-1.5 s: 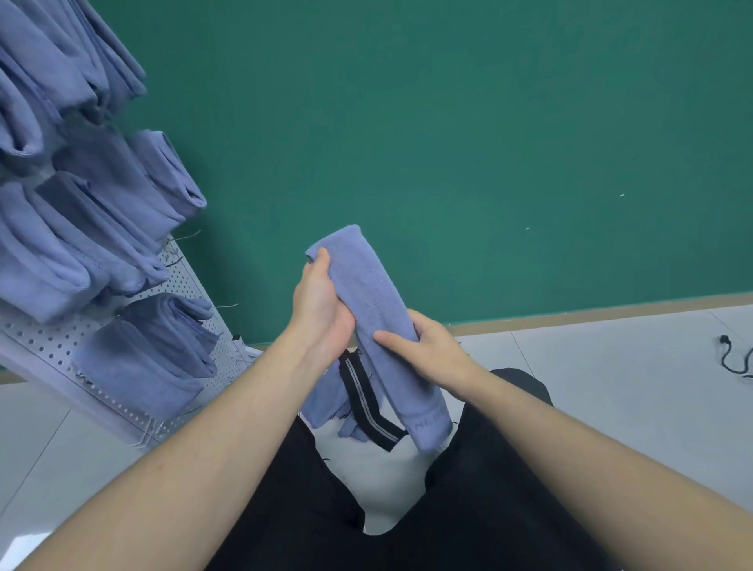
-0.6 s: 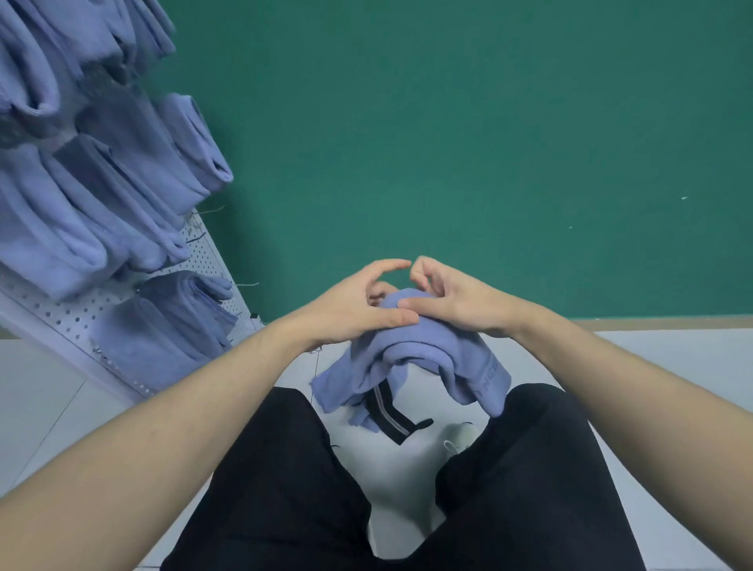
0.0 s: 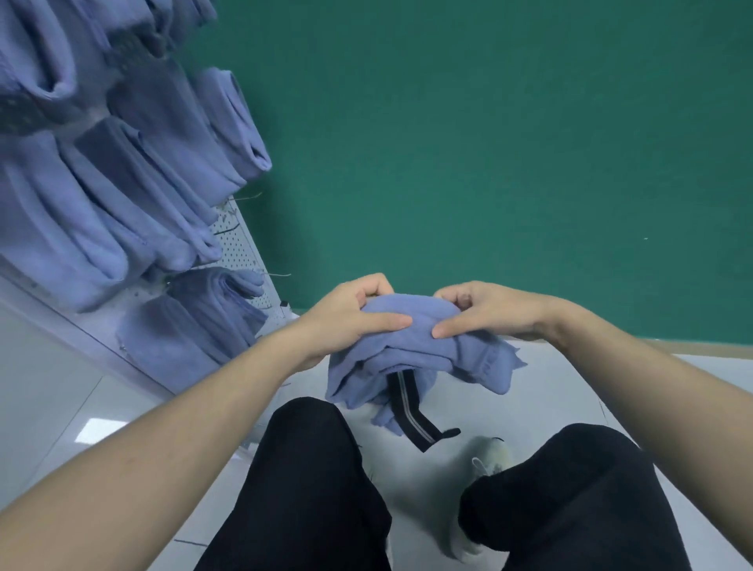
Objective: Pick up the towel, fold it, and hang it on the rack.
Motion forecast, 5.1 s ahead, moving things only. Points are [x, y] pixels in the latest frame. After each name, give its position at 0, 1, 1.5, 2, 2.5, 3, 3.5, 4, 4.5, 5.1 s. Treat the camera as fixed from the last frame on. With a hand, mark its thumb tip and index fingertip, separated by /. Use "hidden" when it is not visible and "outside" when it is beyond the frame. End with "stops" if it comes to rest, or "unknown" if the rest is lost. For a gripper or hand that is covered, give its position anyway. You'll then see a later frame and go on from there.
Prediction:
blue towel: [418, 336] [282, 258] [258, 253] [258, 267] [240, 256] [258, 283] stops
blue towel: hidden [409, 347] [409, 347] [409, 347] [409, 347] [409, 347] [409, 347] [423, 358] [428, 352] [445, 297]
left hand: [412, 322]/[387, 315] [263, 217]/[261, 226] unknown
right hand: [431, 336]/[431, 328] [298, 252]/[280, 203] [257, 207]/[239, 198] [227, 231]/[228, 222] [238, 261]/[242, 245] [343, 279]/[342, 279] [443, 340]/[436, 338] [434, 364]/[435, 356] [435, 351]/[438, 352] [451, 271]/[465, 273]

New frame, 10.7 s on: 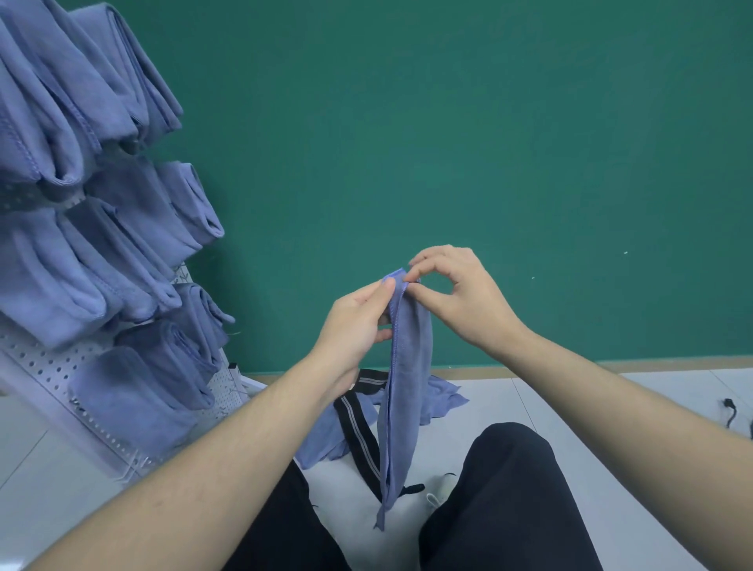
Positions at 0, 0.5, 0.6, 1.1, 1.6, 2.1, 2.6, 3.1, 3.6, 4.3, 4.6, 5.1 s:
blue towel: [404, 383] [398, 398] [400, 401] [388, 386] [383, 387] [390, 383] [388, 388] [388, 392] [407, 405] [386, 408] [422, 407] [378, 412]
left hand: [392, 281]/[409, 276] [407, 302]/[418, 293] [400, 304]/[413, 296] [364, 294]/[378, 306] [350, 296]/[353, 316] [345, 286]/[357, 304] [375, 324]/[396, 335] [356, 303]/[367, 311] [384, 365]/[394, 362] [360, 333]/[364, 321] [382, 373]/[391, 370] [354, 327]/[361, 331]
right hand: [404, 286]/[404, 284] [403, 297]/[397, 296] [400, 299]/[396, 300] [411, 340]/[437, 340] [436, 336]/[465, 336] [437, 307]/[434, 310] [422, 281]/[420, 295] [407, 329]/[393, 345] [415, 308]/[409, 316] [423, 350]/[412, 355] [434, 326]/[426, 336] [416, 367]/[406, 374]

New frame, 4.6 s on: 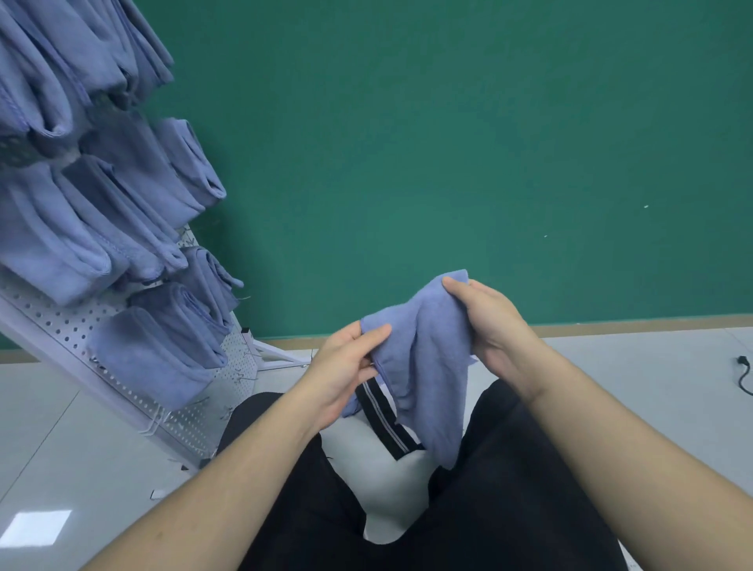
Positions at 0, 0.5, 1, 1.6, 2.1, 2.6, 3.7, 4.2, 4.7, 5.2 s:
blue towel: [429, 359] [385, 365] [416, 356] [404, 367] [399, 355] [400, 348] [418, 327] [397, 334] [401, 348] [395, 336]
left hand: [388, 328]/[398, 324] [360, 282]/[367, 287] [380, 321]/[370, 298] [385, 316]/[388, 297] [372, 314]/[379, 290] [375, 294]/[381, 297] [391, 265]/[399, 268] [390, 274]/[390, 276] [396, 285]/[391, 280] [397, 264]/[394, 263]
right hand: [441, 280]/[433, 290] [423, 321]/[413, 328] [441, 285]/[447, 265] [433, 299]/[434, 298] [436, 317]/[433, 300] [439, 299]/[439, 297] [423, 255]/[431, 256] [409, 267]/[449, 273] [406, 275]/[430, 282] [409, 279]/[380, 276]

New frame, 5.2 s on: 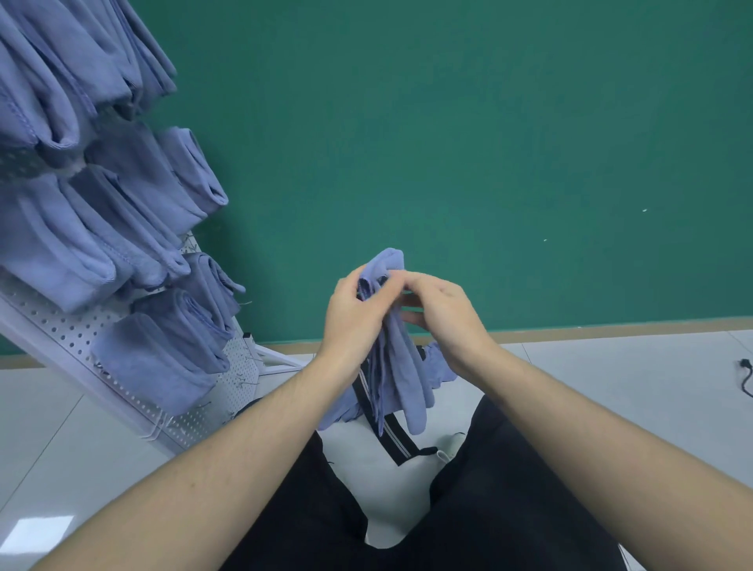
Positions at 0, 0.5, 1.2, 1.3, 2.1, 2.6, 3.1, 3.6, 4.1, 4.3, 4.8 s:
blue towel: [394, 341] [399, 328] [383, 341] [378, 339] [318, 321] [289, 277] [272, 258] [240, 234] [227, 241] [226, 234] [223, 236]
left hand: [396, 270]/[393, 269] [377, 255]/[391, 256] [320, 292]/[312, 282] [342, 294]/[334, 276] [318, 313]/[308, 319] [292, 265]/[290, 272] [265, 241]/[265, 247] [213, 229]/[216, 224] [203, 236]/[215, 235] [204, 231]/[201, 231] [216, 243]/[199, 244]
right hand: [408, 284]/[379, 282] [389, 318]/[395, 303] [375, 332]/[376, 299] [369, 335]/[379, 305] [330, 323]/[323, 307] [303, 274]/[298, 254] [284, 248]/[274, 237] [242, 224]/[225, 211] [224, 231]/[225, 242] [223, 239]/[224, 236] [223, 245]/[215, 241]

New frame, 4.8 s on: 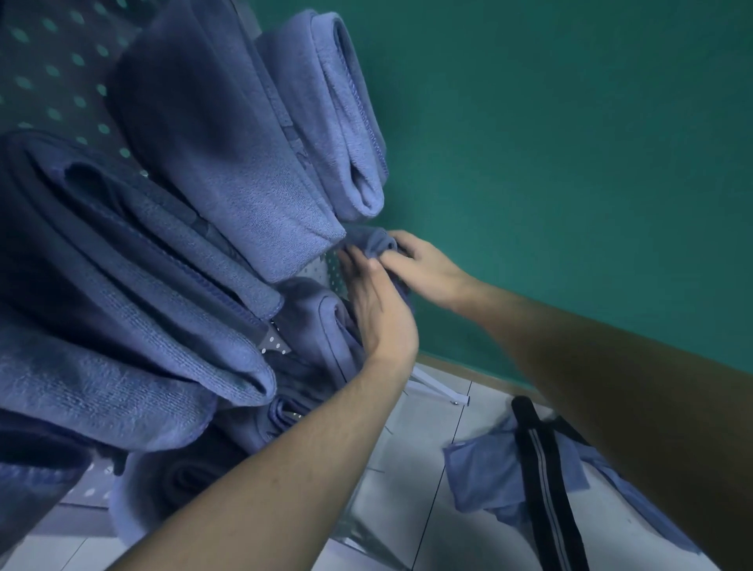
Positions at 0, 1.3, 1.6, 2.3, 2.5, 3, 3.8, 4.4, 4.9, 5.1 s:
blue towel: [379, 250] hidden hidden hidden hidden [373, 287] stops
blue towel: [484, 473] [484, 473] [498, 467] [514, 456] [541, 451] [689, 517] hidden hidden hidden hidden
left hand: [367, 257]/[344, 247] [547, 472]/[539, 448] [494, 463]/[486, 444] [502, 427]/[510, 416] [553, 418]/[563, 401] [653, 401]/[643, 381] outside outside outside outside
right hand: [377, 259]/[368, 245] [630, 496]/[622, 489] [572, 483]/[560, 472] [551, 460]/[540, 430] [556, 442]/[547, 406] [728, 366]/outside unknown

